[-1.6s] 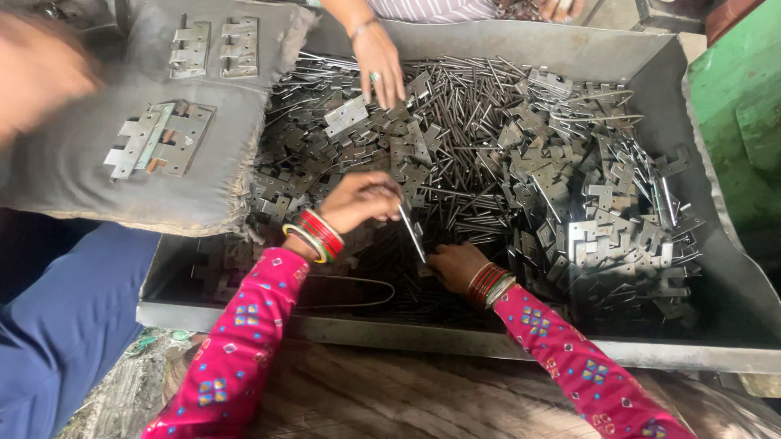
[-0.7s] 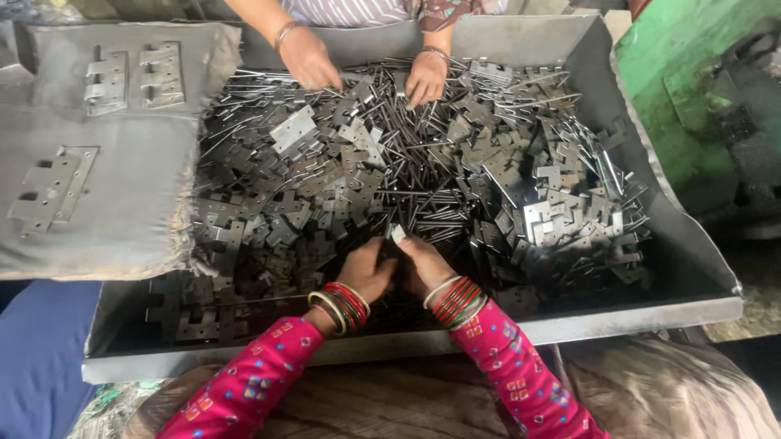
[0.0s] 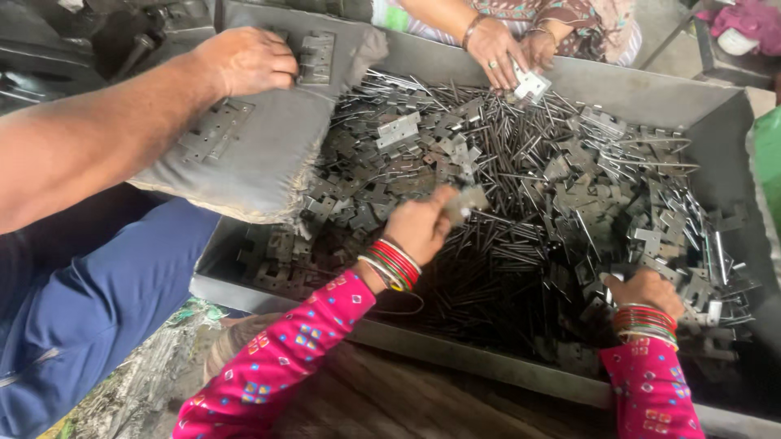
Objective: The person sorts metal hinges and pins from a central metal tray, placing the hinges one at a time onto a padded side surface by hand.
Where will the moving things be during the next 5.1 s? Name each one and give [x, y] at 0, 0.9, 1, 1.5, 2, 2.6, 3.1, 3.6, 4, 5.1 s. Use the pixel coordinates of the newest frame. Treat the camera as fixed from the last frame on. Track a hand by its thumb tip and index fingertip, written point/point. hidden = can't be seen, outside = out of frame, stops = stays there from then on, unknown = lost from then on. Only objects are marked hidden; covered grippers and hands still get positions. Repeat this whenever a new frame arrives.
metal hinge: [465, 204] [252, 137] [252, 137] [252, 137] [252, 137] [252, 137] [252, 137] [252, 137] [252, 137] hidden
metal hinge leaf: hidden [594, 264] [653, 257] [490, 280] [456, 294] [489, 267] [513, 262] hidden hidden hidden
metal hinge: hidden hidden hidden hidden [409, 220] [408, 207] [464, 247] [450, 238] [443, 204] [257, 136]
left hand: [443, 223]/[449, 201] [414, 219]/[403, 216] [403, 228]/[403, 228] [402, 247]/[405, 227] [423, 241]/[422, 238] [400, 184]/[410, 183] [474, 246]/[463, 240] [440, 240]/[443, 225] [424, 222]/[433, 203] [395, 237]/[392, 237]
right hand: [601, 280]/[637, 287] [612, 257]/[613, 244] [679, 256]/[655, 236] [477, 290]/[484, 271] [463, 313]/[466, 293] [481, 286]/[490, 272] [517, 245]/[499, 244] [523, 271]/[545, 261] [584, 261]/[584, 254] [594, 253]/[581, 254]

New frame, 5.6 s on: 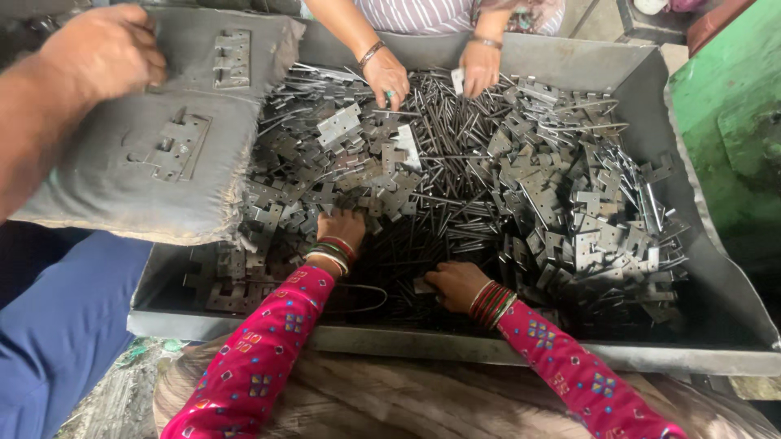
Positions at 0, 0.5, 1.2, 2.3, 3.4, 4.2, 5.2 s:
metal hinge leaf: [425, 284] [520, 219] [528, 233] hidden hidden hidden hidden
metal hinge: hidden [360, 207] [397, 240] [430, 215] [190, 154] stops
metal hinge leaf: hidden hidden hidden hidden [525, 216] [418, 264] hidden
metal hinge: hidden hidden hidden hidden hidden [405, 227] [408, 208]
left hand: [354, 235]/[353, 219] [364, 236]/[365, 223] [398, 233]/[393, 221] [415, 224]/[426, 200] [364, 237]/[363, 236] [390, 205]/[391, 184] [401, 232]/[399, 205]
right hand: [439, 296]/[431, 280] [512, 222]/[510, 213] [519, 223]/[506, 223] [510, 255]/[527, 246] [544, 222]/[550, 218] [428, 269]/[426, 257] [443, 256]/[455, 239]

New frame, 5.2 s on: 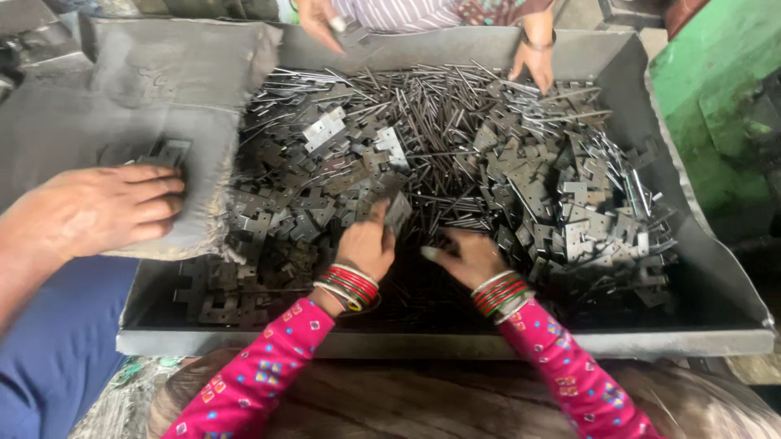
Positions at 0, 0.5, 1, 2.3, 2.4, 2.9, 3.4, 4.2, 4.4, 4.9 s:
metal hinge: [393, 207] [179, 130] [159, 171] [159, 171] [159, 171] [159, 171] hidden hidden hidden hidden
metal hinge leaf: hidden hidden [499, 220] [477, 249] [467, 245] hidden hidden hidden hidden hidden
metal hinge: hidden hidden hidden [377, 211] [402, 221] [337, 145] [170, 155] [138, 169] [130, 173] [108, 182]
metal hinge leaf: hidden hidden hidden hidden hidden hidden hidden [550, 231] [497, 237] [466, 228]
left hand: [388, 232]/[385, 205] [188, 149]/[183, 131] [373, 243]/[361, 232] [375, 189]/[384, 191] [417, 222]/[414, 226] [327, 183]/[327, 150] [142, 150]/[112, 120] [325, 217]/[327, 221] [337, 222]/[335, 219] [352, 196]/[362, 182]
right hand: [433, 253]/[444, 235] [494, 255]/[499, 239] [532, 222]/[532, 216] [477, 216]/[464, 219] [460, 231]/[445, 229] [485, 258]/[505, 249] [494, 262]/[507, 248] [587, 213]/[549, 206] [524, 201]/[486, 212] [456, 241]/[476, 238]

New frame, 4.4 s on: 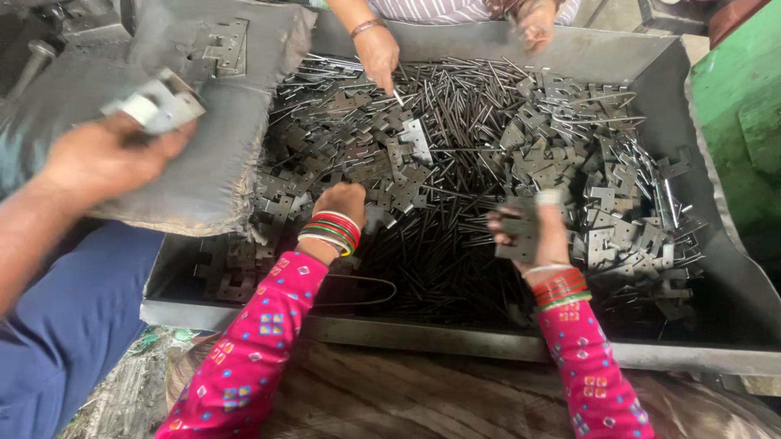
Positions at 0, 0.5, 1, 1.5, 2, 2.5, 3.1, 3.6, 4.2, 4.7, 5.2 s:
metal hinge: [165, 143] [144, 151] [144, 151] [144, 151] [144, 151] hidden hidden hidden hidden hidden hidden
metal hinge leaf: [519, 232] [486, 222] [498, 254] hidden hidden hidden hidden hidden hidden hidden hidden
metal hinge: hidden [401, 188] [446, 217] [349, 128] [159, 151] [159, 151] [159, 151] [159, 151] [159, 151] [159, 151] hidden
metal hinge leaf: hidden hidden hidden hidden hidden [565, 183] [466, 250] [550, 248] hidden hidden hidden
metal hinge: hidden hidden hidden hidden hidden hidden [386, 212] [447, 205] [323, 120] [167, 155] [167, 155]
left hand: [356, 207]/[355, 205] [375, 181]/[386, 168] [436, 227]/[437, 207] [331, 168]/[331, 151] [307, 158]/[303, 132] [400, 243]/[399, 238] [388, 233]/[388, 231] [433, 205]/[431, 196] [307, 159]/[308, 142] [324, 155]/[321, 134] [342, 206]/[341, 200]
right hand: [550, 197]/[509, 207] [474, 234]/[495, 232] [502, 231]/[483, 234] [500, 251]/[525, 251] [510, 258]/[525, 255] [589, 226]/[598, 194] [479, 259]/[472, 247] [553, 223]/[541, 220] [521, 271]/[539, 254] [526, 284]/[537, 269] [589, 221]/[575, 215]

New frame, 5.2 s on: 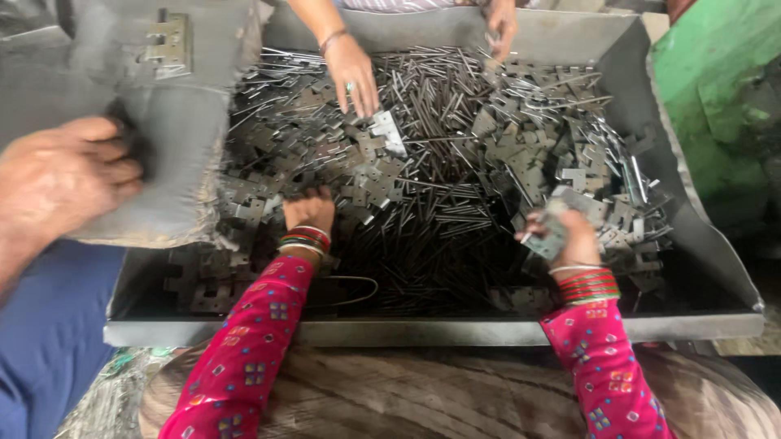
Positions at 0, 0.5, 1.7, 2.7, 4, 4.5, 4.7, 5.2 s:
metal hinge leaf: [549, 229] [481, 236] hidden hidden hidden hidden hidden hidden
metal hinge: hidden [316, 184] [264, 106] hidden hidden hidden hidden hidden
metal hinge: hidden hidden hidden hidden [443, 249] [166, 113] [188, 120] [170, 147]
metal hinge leaf: hidden hidden hidden hidden hidden hidden [593, 208] [578, 217]
left hand: [321, 206]/[319, 199] [336, 215]/[323, 193] [245, 144]/[246, 133] [341, 206]/[341, 212] [452, 264]/[439, 221] [161, 153]/[159, 140] [171, 151]/[159, 129] [362, 224]/[362, 227]
right hand: [562, 206]/[549, 201] [468, 250]/[476, 239] [505, 299]/[496, 274] [584, 216]/[573, 194] [445, 225]/[428, 235] [557, 211]/[578, 210] [569, 223]/[596, 224] [566, 233]/[592, 224]

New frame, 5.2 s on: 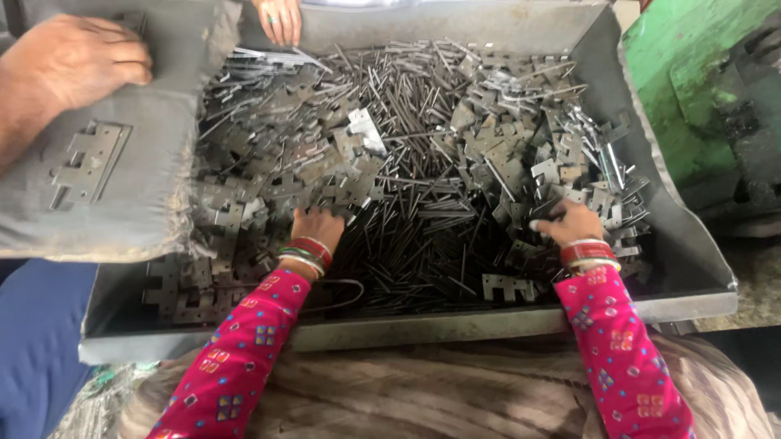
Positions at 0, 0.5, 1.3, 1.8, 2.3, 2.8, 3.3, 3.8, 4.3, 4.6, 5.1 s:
metal hinge leaf: [547, 207] [490, 187] [508, 215] hidden hidden hidden hidden hidden hidden hidden hidden
metal hinge: hidden [355, 205] [350, 190] [317, 156] hidden hidden hidden hidden hidden hidden hidden
metal hinge leaf: hidden hidden hidden hidden hidden [582, 194] [442, 221] [534, 194] hidden hidden hidden
metal hinge: hidden hidden hidden hidden hidden hidden hidden [360, 187] [421, 221] [200, 92] [64, 171]
left hand: [331, 226]/[332, 229] [357, 208]/[348, 202] [343, 172]/[342, 162] [299, 191]/[297, 176] [170, 149]/[132, 119] [355, 206]/[361, 182] [360, 213]/[370, 196] [364, 187]/[349, 177] [413, 240]/[409, 219] [193, 147]/[180, 129] [220, 133]/[212, 126]
right hand: [535, 224]/[560, 213] [476, 202]/[480, 197] [507, 192]/[498, 195] [451, 226]/[467, 212] [544, 202]/[574, 188] [596, 199]/[579, 176] [457, 227]/[458, 225] [517, 192]/[510, 187] [435, 226]/[421, 223] [497, 216]/[510, 208] [528, 183]/[547, 179]

